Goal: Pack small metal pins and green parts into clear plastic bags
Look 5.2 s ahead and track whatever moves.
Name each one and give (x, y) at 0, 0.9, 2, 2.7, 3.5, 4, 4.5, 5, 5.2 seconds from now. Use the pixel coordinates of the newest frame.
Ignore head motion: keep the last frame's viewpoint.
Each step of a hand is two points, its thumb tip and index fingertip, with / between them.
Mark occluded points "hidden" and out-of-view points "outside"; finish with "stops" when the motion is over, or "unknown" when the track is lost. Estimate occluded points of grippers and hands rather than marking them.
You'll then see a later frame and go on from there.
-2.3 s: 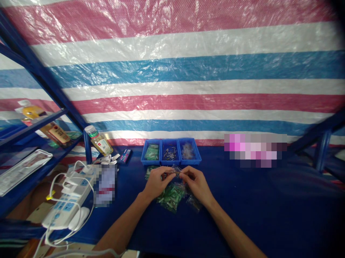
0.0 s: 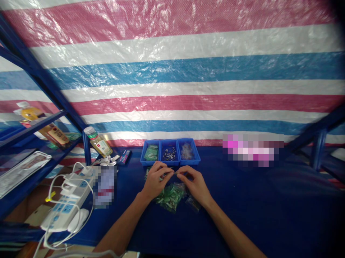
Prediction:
small clear plastic bag: (175, 173) (175, 174) (176, 173) (176, 172) (175, 176) (183, 190) stops
left hand: (172, 174)/(174, 173) (173, 178)/(174, 169) (172, 176)/(174, 170) (170, 173)/(173, 173) (169, 173)/(171, 171) stops
right hand: (178, 175)/(177, 174) (178, 176)/(179, 177) (179, 174)/(180, 176) (183, 172)/(180, 170) (181, 174)/(182, 175) (189, 167)/(185, 160) (174, 188)/(178, 189) (176, 191)/(181, 192) (177, 188)/(181, 191)

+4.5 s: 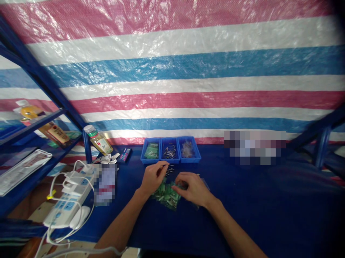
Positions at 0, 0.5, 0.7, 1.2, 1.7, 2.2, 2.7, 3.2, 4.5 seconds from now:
clear bag of green parts: (171, 196) (172, 196) (172, 196) (172, 196) (174, 194) (176, 186) (177, 174) (173, 170) (177, 168)
left hand: (167, 168)/(168, 166) (168, 169)/(170, 167) (168, 169)/(170, 167) (178, 207)/(170, 189) (179, 203)/(171, 192) (178, 193)/(173, 187) (171, 175)/(179, 172) (172, 173)/(172, 164) (170, 171)/(172, 168)
right hand: (175, 186)/(178, 187) (176, 188)/(181, 190) (177, 185)/(181, 189) (176, 188)/(175, 186) (177, 186)/(176, 187) (180, 177)/(180, 181) (182, 168)/(183, 168) (178, 173)/(176, 172) (181, 169)/(182, 170)

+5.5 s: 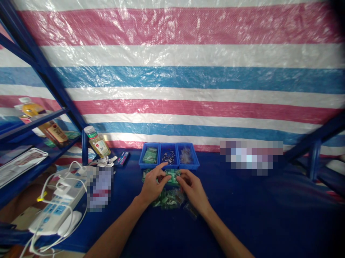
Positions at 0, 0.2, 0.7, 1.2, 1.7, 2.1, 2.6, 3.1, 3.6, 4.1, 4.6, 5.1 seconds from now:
clear bag of green parts: (172, 176) (173, 176) (175, 174) (173, 175) (153, 153) (151, 154) (151, 153) (152, 151) (153, 152) (151, 155) stops
clear bag of green parts: (170, 201) (170, 201) (170, 201) (170, 201) (170, 201) (170, 201) (170, 201) (170, 200) (175, 194) (173, 182) (174, 178) (171, 178)
left hand: (170, 177)/(168, 164) (171, 177)/(170, 171) (170, 177)/(175, 175) (168, 175)/(169, 175) (150, 159)/(150, 154) (151, 161)/(152, 155) (153, 163)/(155, 158) (157, 159)/(157, 157) (159, 160)/(160, 154) (171, 182)/(172, 171) (166, 179)/(173, 178) (168, 179)/(168, 178)
right hand: (177, 177)/(176, 176) (178, 177)/(177, 177) (181, 175)/(179, 174) (181, 176)/(180, 173) (178, 177)/(176, 179) (169, 192)/(170, 190) (170, 195)/(172, 193) (170, 193)/(172, 194) (175, 185)/(177, 187) (178, 178)/(180, 179) (178, 178)/(181, 174) (175, 181)/(175, 181)

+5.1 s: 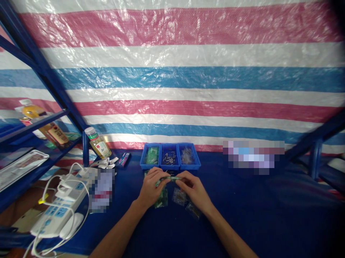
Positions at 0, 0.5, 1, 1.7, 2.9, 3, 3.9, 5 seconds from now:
right hand: (177, 181)/(176, 182) (182, 176)/(181, 176) (179, 178)/(180, 181) (182, 176)/(178, 175) (181, 177)/(178, 176) (180, 178)/(179, 178) (182, 176)/(180, 173) (181, 177)/(180, 175)

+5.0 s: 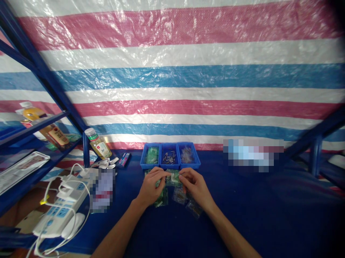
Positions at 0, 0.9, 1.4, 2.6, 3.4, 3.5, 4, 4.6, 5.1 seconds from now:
clear bag of green parts: (174, 178) (174, 176) (168, 168) (152, 152) (152, 155) stops
left hand: (165, 178)/(172, 176) (168, 177)/(169, 178) (165, 173)/(166, 171) (160, 158)/(161, 154) (163, 177)/(166, 178) (164, 177)/(165, 178) (167, 179)/(169, 179) (168, 181)/(171, 182) (168, 180)/(171, 182)
right hand: (180, 176)/(180, 174) (179, 178)/(184, 178) (181, 175)/(181, 172) (178, 182)/(175, 183) (168, 178)/(168, 180) (169, 178)/(169, 180) (173, 177)/(172, 180) (173, 180)/(168, 181) (174, 179)/(173, 182)

